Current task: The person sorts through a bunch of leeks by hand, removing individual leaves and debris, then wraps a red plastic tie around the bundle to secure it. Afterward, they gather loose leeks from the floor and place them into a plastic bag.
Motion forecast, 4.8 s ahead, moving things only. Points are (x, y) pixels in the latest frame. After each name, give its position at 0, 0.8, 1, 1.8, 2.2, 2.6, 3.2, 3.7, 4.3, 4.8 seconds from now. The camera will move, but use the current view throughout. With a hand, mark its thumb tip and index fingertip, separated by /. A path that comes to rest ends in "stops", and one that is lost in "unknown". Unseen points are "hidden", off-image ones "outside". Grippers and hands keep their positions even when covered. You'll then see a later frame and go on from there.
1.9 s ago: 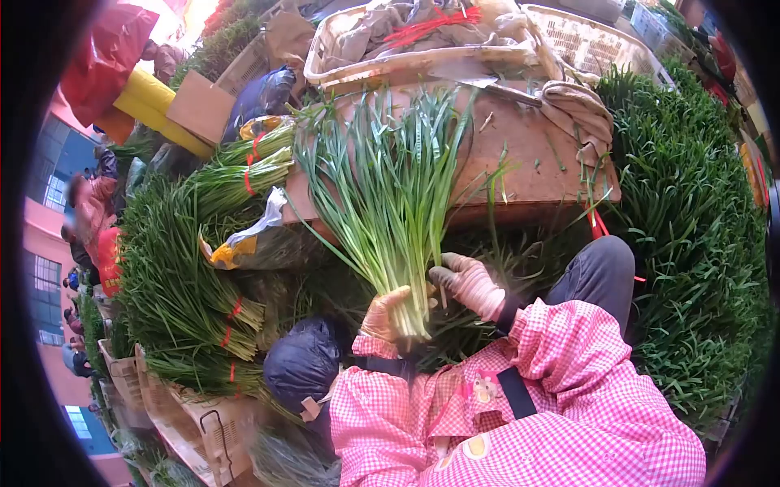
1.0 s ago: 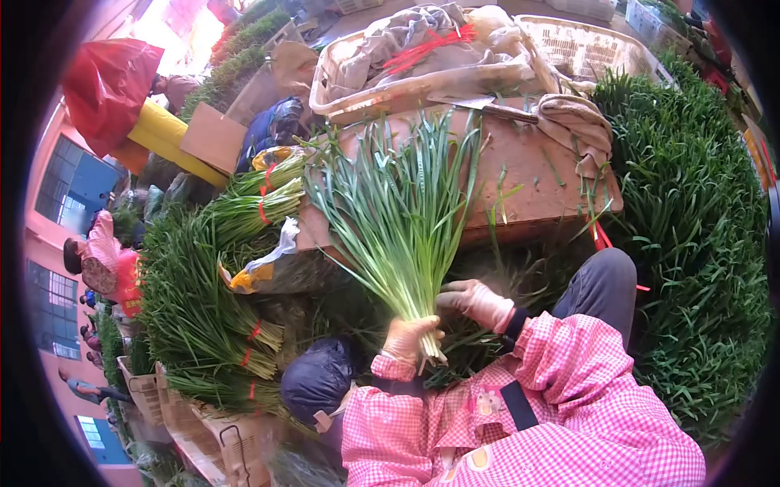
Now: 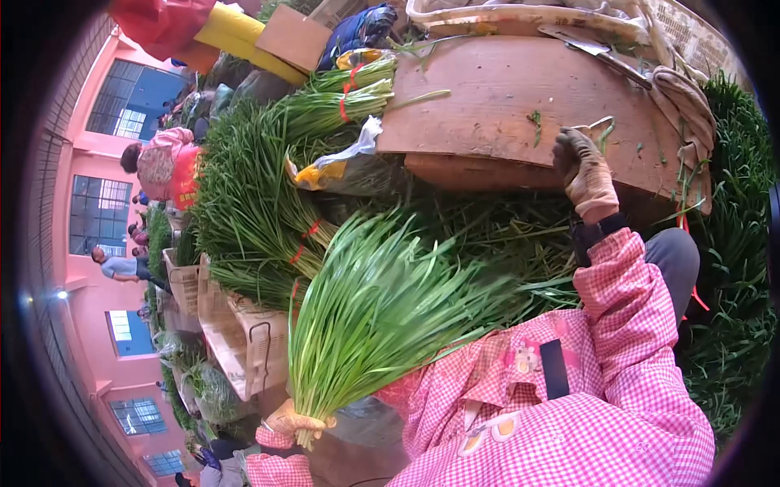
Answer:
trimmed bunch of leeks: (360, 323) (372, 310) (373, 308) (367, 316) (353, 325) (359, 293) (466, 55) (507, 20) (533, 82) (522, 92)
left hand: (323, 427)/(330, 407) (328, 423)/(335, 402) (329, 423)/(338, 402) (334, 425)/(342, 403) (331, 429)/(340, 408) (315, 427)/(327, 407) (447, 172)/(467, 153) (460, 48)/(496, 53) (515, 156)/(523, 150) (506, 164)/(517, 157)
right hand: (568, 133)/(561, 129) (474, 213)/(471, 210) (479, 278)/(475, 265) (483, 265)/(471, 253) (416, 366)/(406, 353) (417, 394)/(401, 376) (639, 290)/(626, 261) (700, 282)/(698, 273) (699, 269)/(705, 260) (683, 273)/(682, 274)

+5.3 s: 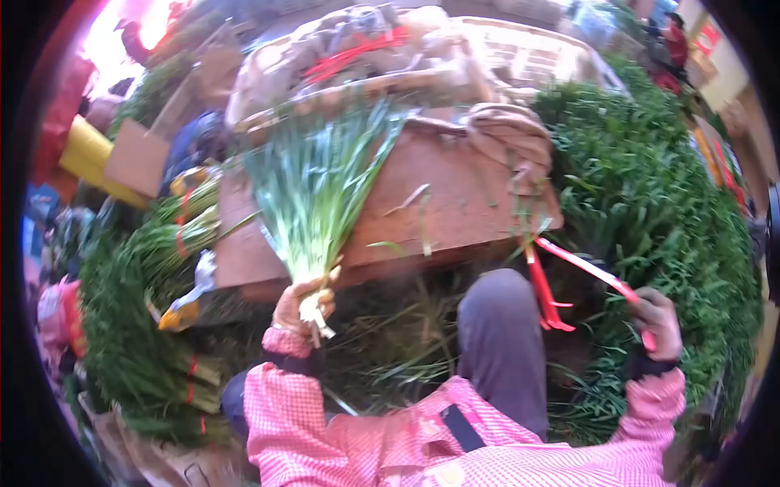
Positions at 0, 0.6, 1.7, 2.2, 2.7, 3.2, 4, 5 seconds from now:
trimmed bunch of leeks: (313, 201) (259, 166) (308, 192) (307, 196) (306, 190) (302, 197) (308, 203) (308, 205)
red plastic tie: (597, 273) (355, 221) (321, 229) stops
left hand: (313, 280)/(335, 262) (246, 232)/(269, 221) (318, 263)/(332, 251) (317, 264)/(334, 253) (308, 261)/(331, 257) (311, 265)/(328, 263) (304, 271)/(327, 268) (305, 269)/(333, 264)
right hand: (636, 298)/(632, 302) (391, 216)/(391, 219) (356, 221)/(359, 224) (359, 202)/(365, 200) (326, 329)/(311, 320) (323, 254)/(319, 236) (352, 349)/(351, 346) (367, 351)/(379, 342)

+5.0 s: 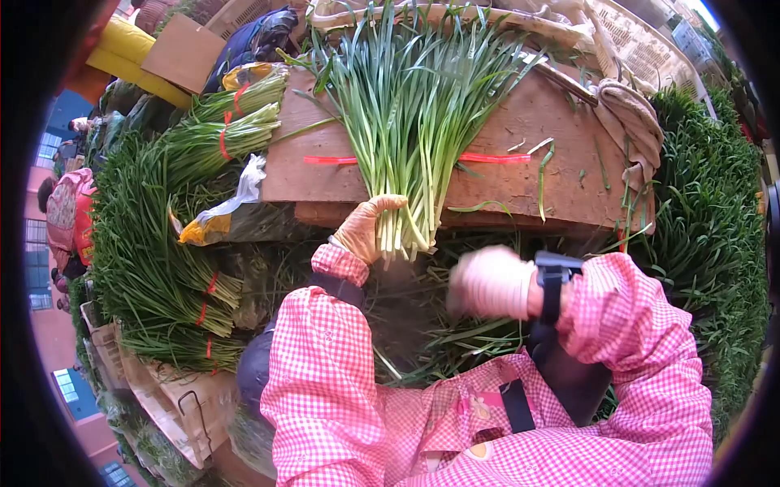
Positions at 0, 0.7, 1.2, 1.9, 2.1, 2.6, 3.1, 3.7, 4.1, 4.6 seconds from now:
left hand: (398, 200)/(429, 201) (409, 204)/(410, 202) (391, 209)/(399, 203) (382, 193)/(400, 195) (386, 196)/(400, 196) (372, 185)/(358, 193) (372, 188)/(354, 174) (263, 448)/(264, 437) (306, 403)/(289, 400) (264, 399)/(261, 400)
right hand: (457, 320)/(468, 309) (423, 233)/(433, 250) (431, 221)/(434, 230) (401, 310)/(391, 303) (390, 284)/(377, 280) (458, 182)/(467, 192) (450, 177)/(448, 169) (409, 256)/(409, 255) (411, 265)/(408, 258) (227, 385)/(243, 367)

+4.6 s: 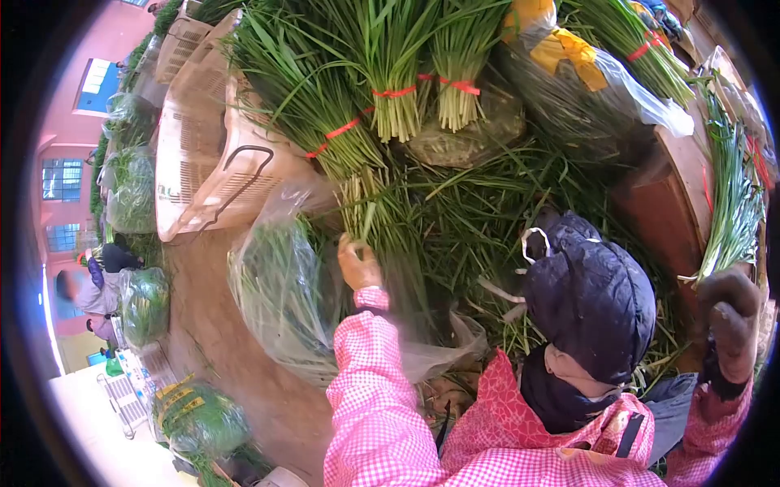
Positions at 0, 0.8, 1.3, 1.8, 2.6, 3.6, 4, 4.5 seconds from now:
untrimmed bunch of leeks: (369, 231) (366, 227) (359, 232) (382, 226) (385, 220) (379, 243) (371, 250) (373, 253)
left hand: (364, 245)/(360, 243) (385, 214)/(341, 211) (364, 218)/(338, 218) (382, 216)/(353, 214) (396, 216)/(369, 208) (396, 239)/(369, 224) (362, 236)/(365, 227) (384, 247)/(377, 237)
right hand: (720, 310)/(709, 297) (615, 209)/(610, 209) (541, 148)/(538, 156) (407, 198)/(415, 190) (384, 209)/(374, 178) (367, 239)/(365, 209) (362, 233)/(360, 199) (367, 243)/(374, 190)

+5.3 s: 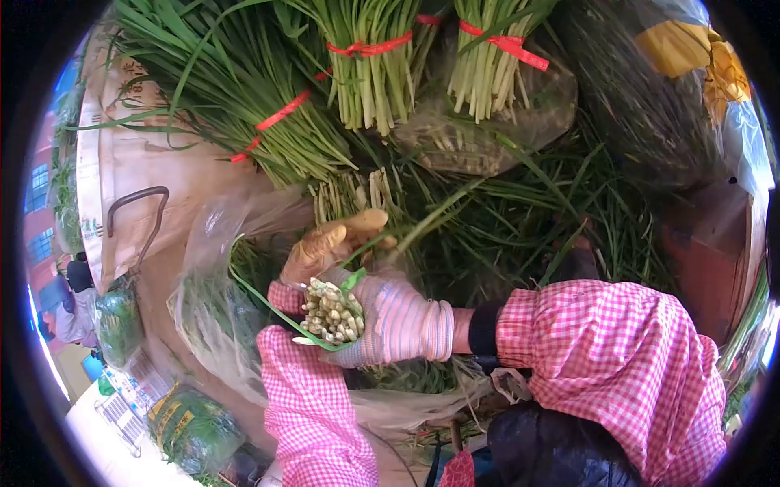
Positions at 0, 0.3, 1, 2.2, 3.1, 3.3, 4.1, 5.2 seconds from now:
untrimmed bunch of leeks: (335, 317) (324, 378) (606, 401) hidden hidden hidden hidden hidden
left hand: (340, 231)/(378, 226) (414, 278)/(419, 269) (407, 275)/(409, 266) (469, 321)/(480, 278) unknown
right hand: (318, 344)/(310, 310) (321, 413)/(290, 357) unknown

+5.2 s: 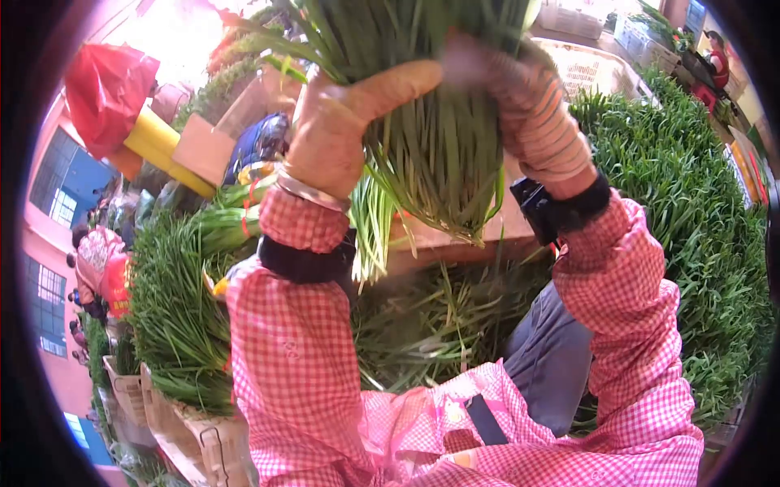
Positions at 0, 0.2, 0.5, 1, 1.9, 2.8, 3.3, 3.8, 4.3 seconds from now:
untrimmed bunch of leeks: (427, 103) (441, 42) (448, 15) (470, 26) (509, 69) (309, 308) (198, 422) (230, 431) (241, 439)
left hand: (405, 106)/(427, 87) (463, 85)/(440, 52) (466, 45)/(432, 15) (513, 60)/(493, 21) (395, 53)/(401, 42) (170, 237)/(245, 101) (175, 412)/(168, 365) (137, 453)/(130, 438) (155, 474)/(155, 475)
right hand: (459, 80)/(440, 55) (461, 63)/(460, 39) (465, 27)/outside outside outside (145, 188)/(80, 183) (293, 459)/(202, 357) (386, 371)/(386, 367) (447, 323)/(447, 317)

